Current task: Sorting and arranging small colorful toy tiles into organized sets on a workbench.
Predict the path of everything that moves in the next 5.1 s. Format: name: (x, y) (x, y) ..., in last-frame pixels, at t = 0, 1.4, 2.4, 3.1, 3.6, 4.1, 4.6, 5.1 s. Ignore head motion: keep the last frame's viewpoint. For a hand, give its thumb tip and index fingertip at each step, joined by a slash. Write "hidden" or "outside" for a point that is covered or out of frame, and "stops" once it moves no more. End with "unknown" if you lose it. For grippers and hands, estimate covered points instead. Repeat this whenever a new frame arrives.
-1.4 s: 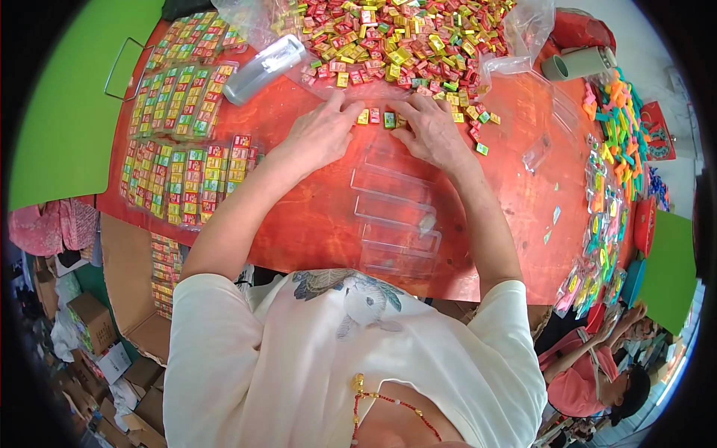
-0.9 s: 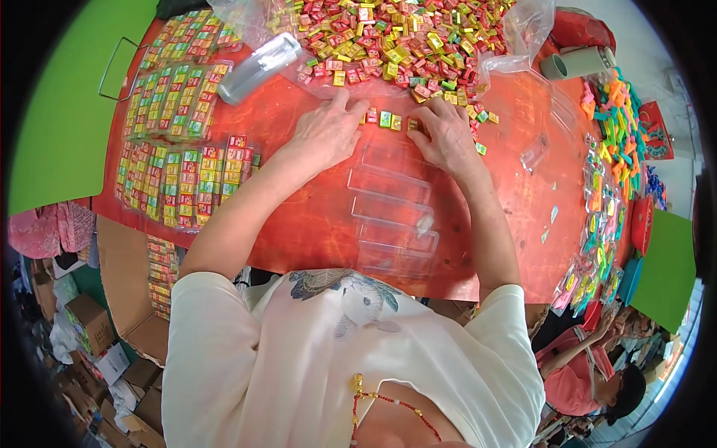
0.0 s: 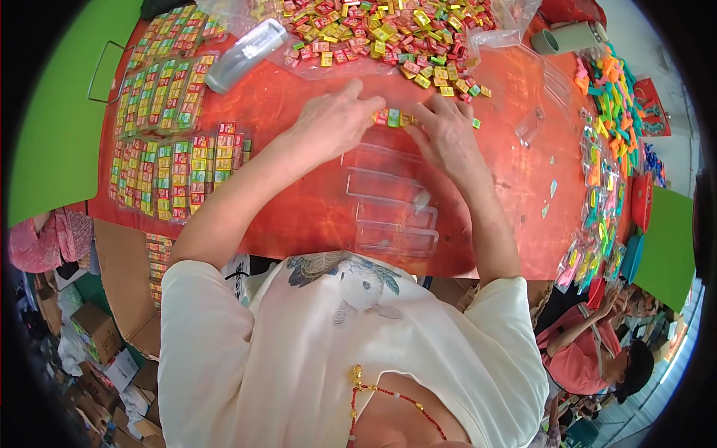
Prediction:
row of colorful toy tiles: (388, 118) (365, 133) (314, 115) stops
clear plastic tray: (390, 160) (369, 136) (317, 116) stops
left hand: (368, 123)/(378, 107) (363, 154)/(367, 111) (357, 134)/(363, 99) (408, 147)/(416, 129) (416, 86)/(417, 73) (406, 106)/(402, 95) (396, 143)/(395, 119) (404, 142)/(406, 125)
right hand: (411, 127)/(405, 109) (437, 142)/(440, 125) (449, 127)/(454, 111) (441, 150)/(443, 134) (448, 150)/(462, 146) (462, 116)/(470, 111) (455, 155)/(465, 144) (449, 146)/(453, 132)

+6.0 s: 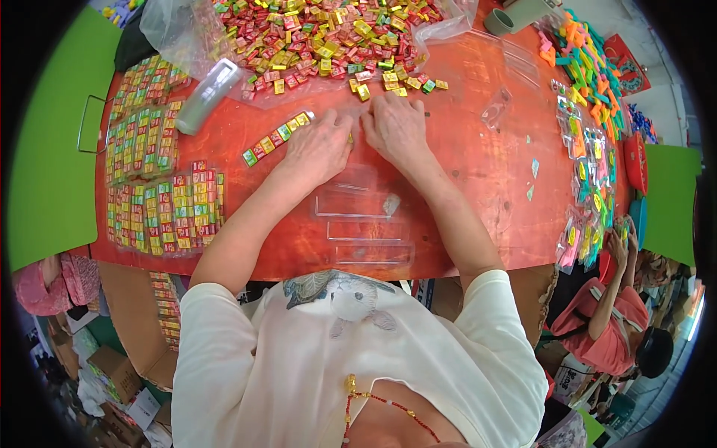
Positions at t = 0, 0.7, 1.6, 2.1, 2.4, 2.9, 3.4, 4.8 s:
row of colorful toy tiles: hidden (388, 145) (393, 142) (394, 142) (393, 141) (360, 162) (333, 172) (322, 174)
left hand: (347, 146)/(343, 130) (362, 157)/(367, 128) (382, 151)/(383, 134) (383, 150)/(381, 135) (383, 149)/(380, 135) (349, 171)/(351, 153) (320, 184)/(324, 145) (317, 192)/(306, 142)
right hand: (366, 113)/(376, 111) (404, 162)/(406, 123) (415, 164)/(422, 135) (423, 145)/(432, 140) (412, 149)/(418, 125) (374, 173)/(379, 156) (368, 185)/(365, 163) (364, 189)/(346, 170)

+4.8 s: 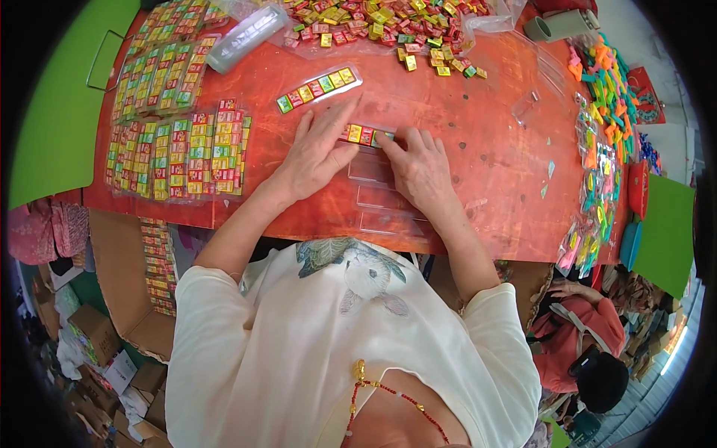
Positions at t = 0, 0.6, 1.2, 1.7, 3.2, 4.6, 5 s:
stack of clear plastic trays: (247, 37) (247, 37) (247, 37) (230, 49) (503, 81) (501, 61) (501, 61)
row of colorful toy tiles: (357, 134) (355, 123) (318, 80) (348, 100) (243, 44) (233, 61) (233, 61)
clear plastic tray: (358, 137) (355, 126) (318, 81) (348, 101) (244, 42) (234, 60) (234, 60)
clear plastic tray: (375, 168) (375, 168) (375, 168) (375, 168) (375, 168) (385, 124) (401, 120)
clear plastic tray: (390, 199) (390, 199) (390, 199) (390, 199) (390, 199) (385, 157) (404, 150)
clear plastic tray: (397, 225) (397, 225) (397, 225) (397, 225) (397, 225) (380, 182) (388, 179)
left hand: (353, 150)/(348, 99) (347, 141)/(372, 113) (317, 97)/(330, 61) (337, 120)/(342, 92) (290, 58)/(290, 24) (367, 171)/(375, 127) (372, 85)/(371, 71)
right hand: (397, 157)/(383, 134) (388, 137)/(386, 112) (410, 126)/(413, 98) (267, 47)/(224, 22) (492, 98)/(519, 80) (388, 175)/(389, 133) (409, 117)/(418, 110)

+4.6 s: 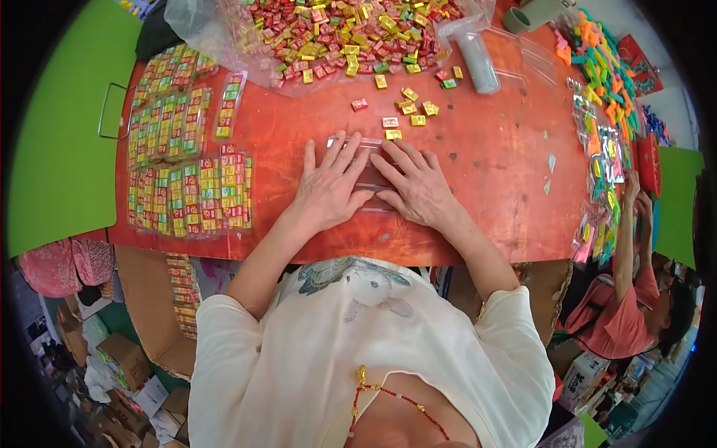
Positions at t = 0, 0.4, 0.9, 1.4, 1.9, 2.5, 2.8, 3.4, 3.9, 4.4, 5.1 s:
clear plastic tray: (370, 179) (370, 210) stops
clear plastic tray: (370, 203) (370, 233) stops
left hand: (365, 191)/(366, 149) (359, 109)/(356, 95) (381, 94)/(381, 82) (374, 99)/(376, 95) (372, 99)/(376, 92) (366, 85)/(367, 73) (391, 141)/(387, 114) (378, 156)/(380, 140) (377, 112)/(387, 101) (357, 122)/(367, 97) (364, 75)/(366, 66)
right hand: (385, 192)/(379, 153) (397, 134)/(406, 125) (413, 118)/(414, 106) (416, 155)/(408, 137) (410, 107)/(405, 91) (389, 75)/(384, 64) (418, 118)/(416, 105) (403, 163)/(401, 143) (391, 151)/(402, 128) (398, 137)/(398, 116) (404, 138)/(406, 115)

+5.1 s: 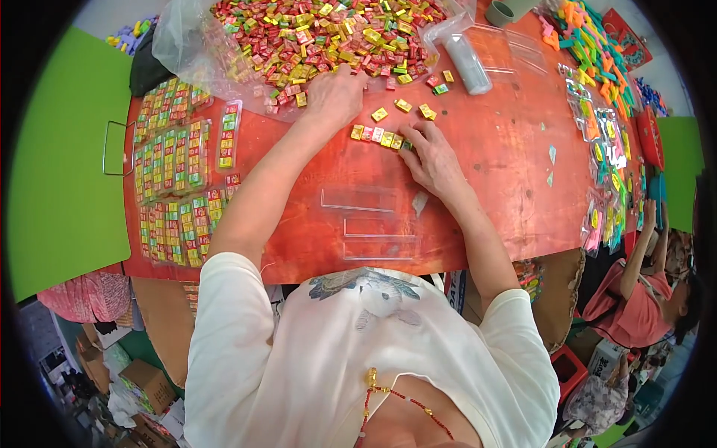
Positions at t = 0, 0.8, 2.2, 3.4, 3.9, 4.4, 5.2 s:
row of colorful toy tiles: (378, 136) (381, 137) (358, 200) (224, 124) (225, 129) stops
clear plastic tray: (358, 199) (358, 199) (356, 209) (222, 123) (225, 129) (228, 134) (228, 134)
handful of colorful toy tiles: hidden hidden hidden hidden hidden (366, 59) (360, 84)
left hand: (357, 93)/(357, 83) (353, 144)/(368, 112) (352, 219)/(333, 171) (250, 119)/(237, 106) (270, 114)/(261, 92) (384, 121)/(377, 109) (353, 72)/(356, 52)
right hand: (403, 151)/(403, 128) (400, 156)/(403, 129) (395, 207)/(396, 192) (368, 173)/(359, 152) (397, 154)/(396, 129) (403, 133)/(402, 109) (363, 68)/(359, 53)

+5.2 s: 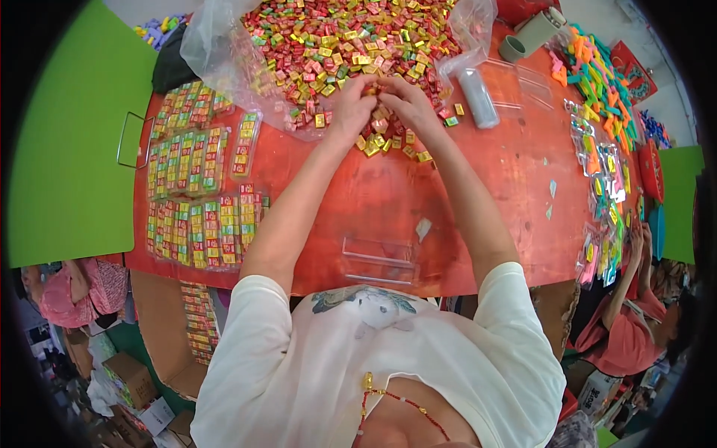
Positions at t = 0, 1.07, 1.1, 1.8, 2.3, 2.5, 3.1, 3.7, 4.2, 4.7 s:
row of colorful toy tiles: hidden (379, 197) (379, 197) (385, 206) (384, 203) (384, 203) (382, 203) (387, 206) (395, 200) (392, 202)
handful of colorful toy tiles: (379, 112) (387, 156) stops
left hand: (373, 99)/(378, 79) (362, 187)/(362, 172) (366, 193)/(366, 178) (374, 211)/(378, 193) (367, 200)/(361, 180) (349, 178)/(340, 167) (367, 212)/(365, 195) (378, 217)/(379, 186) (389, 211)/(389, 187) (387, 170)/(385, 147)
right hand: (383, 97)/(381, 81) (397, 205)/(395, 191) (397, 204)/(397, 191) (390, 215)/(391, 199) (402, 196)/(404, 184) (410, 188)/(412, 178) (404, 204)/(406, 193) (415, 194)/(411, 183) (411, 203)/(411, 191) (418, 182)/(420, 167)

